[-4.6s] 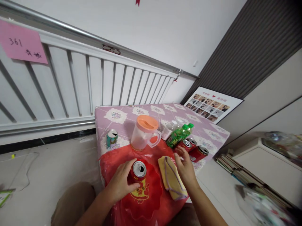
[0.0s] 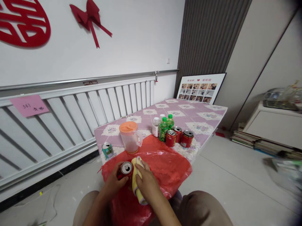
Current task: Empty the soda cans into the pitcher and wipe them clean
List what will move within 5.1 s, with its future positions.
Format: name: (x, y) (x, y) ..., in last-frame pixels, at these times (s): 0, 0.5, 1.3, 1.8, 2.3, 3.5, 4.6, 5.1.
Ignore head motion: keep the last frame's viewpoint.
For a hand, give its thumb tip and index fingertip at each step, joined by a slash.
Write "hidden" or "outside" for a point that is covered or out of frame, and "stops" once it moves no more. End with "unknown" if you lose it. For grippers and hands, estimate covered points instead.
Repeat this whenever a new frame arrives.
right hand: (139, 175)/(135, 164) (140, 179)/(135, 167) (139, 176)/(134, 164) (142, 181)/(136, 169) (141, 178)/(136, 166) (140, 175)/(137, 163) (142, 180)/(136, 168) (142, 181)/(136, 168)

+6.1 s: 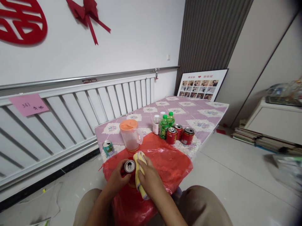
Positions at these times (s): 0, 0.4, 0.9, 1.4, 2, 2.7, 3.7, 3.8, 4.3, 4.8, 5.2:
yellow cloth: (140, 174) (141, 180) (141, 178) (140, 173) (141, 175) (141, 176) (143, 172) (143, 170) (144, 179) (142, 178) (141, 175)
left hand: (129, 175)/(131, 162) (133, 173)/(129, 160) (130, 174)/(131, 161) (130, 174)/(131, 160) (135, 173)/(131, 160) (131, 174)/(132, 162) (133, 175)/(135, 163) (133, 175)/(136, 163) (131, 176)/(134, 161) (135, 173)/(131, 164) (133, 174)/(132, 161)
right hand: (141, 172)/(137, 160) (143, 178)/(137, 166) (143, 175)/(138, 163) (142, 170)/(138, 159) (142, 172)/(138, 161) (143, 173)/(138, 162) (144, 168)/(140, 158) (144, 166)/(139, 157) (146, 174)/(139, 162) (144, 176)/(138, 164) (143, 171)/(139, 160)

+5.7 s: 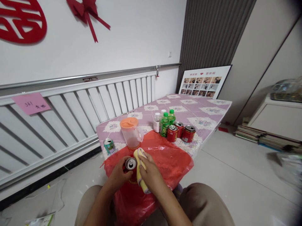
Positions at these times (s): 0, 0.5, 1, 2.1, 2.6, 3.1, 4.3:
red soda can: (130, 166) (131, 167) (132, 168) (131, 167) (130, 168) (128, 161) (145, 165)
yellow cloth: (141, 170) (141, 171) (142, 176) (142, 171) (142, 171) (144, 191) (163, 162)
left hand: (131, 172)/(132, 159) (130, 173)/(133, 158) (129, 172)/(133, 157) (134, 172)/(131, 155) (131, 176)/(133, 156) (128, 161)/(122, 148) (144, 171)/(140, 151)
right hand: (142, 166)/(137, 155) (143, 168)/(138, 156) (145, 174)/(139, 163) (144, 169)/(137, 157) (143, 169)/(136, 157) (144, 179)/(137, 167) (150, 182)/(147, 156)

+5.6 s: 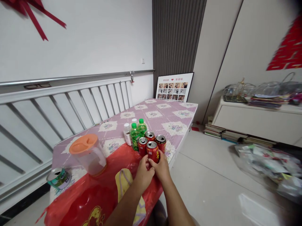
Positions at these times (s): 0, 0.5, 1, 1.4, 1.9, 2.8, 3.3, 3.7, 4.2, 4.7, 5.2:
teal soda can: (59, 178) (59, 178) (59, 178) (59, 178) (59, 178) (59, 178) (59, 178) (59, 178) (59, 178) (58, 176) (63, 173)
left hand: (153, 168)/(148, 155) (151, 171)/(149, 158) (151, 172)/(148, 159) (150, 173)/(147, 158) (150, 174)/(147, 158) (150, 170)/(146, 156) (137, 208)/(142, 185) outside outside/(33, 222) (58, 183)/(51, 174) (65, 176)/(56, 167)
right hand: (151, 158)/(157, 149) (152, 162)/(157, 151) (156, 164)/(159, 161) (155, 162)/(159, 162) (156, 162)/(158, 162) (162, 159)/(162, 159) (161, 160)/(163, 160) (135, 175)/(138, 172) (120, 179)/(123, 168) unknown

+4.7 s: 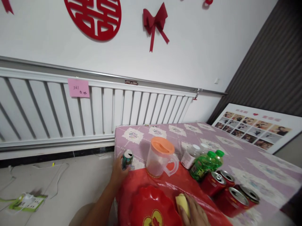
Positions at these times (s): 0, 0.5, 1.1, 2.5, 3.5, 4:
teal soda can: (127, 159) (127, 158) (134, 174) (154, 210) stops
left hand: (128, 166)/(124, 154) (129, 163)/(125, 151) (138, 182)/(130, 160) (152, 220)/(157, 192) (152, 225)/(156, 194) (150, 225)/(156, 194)

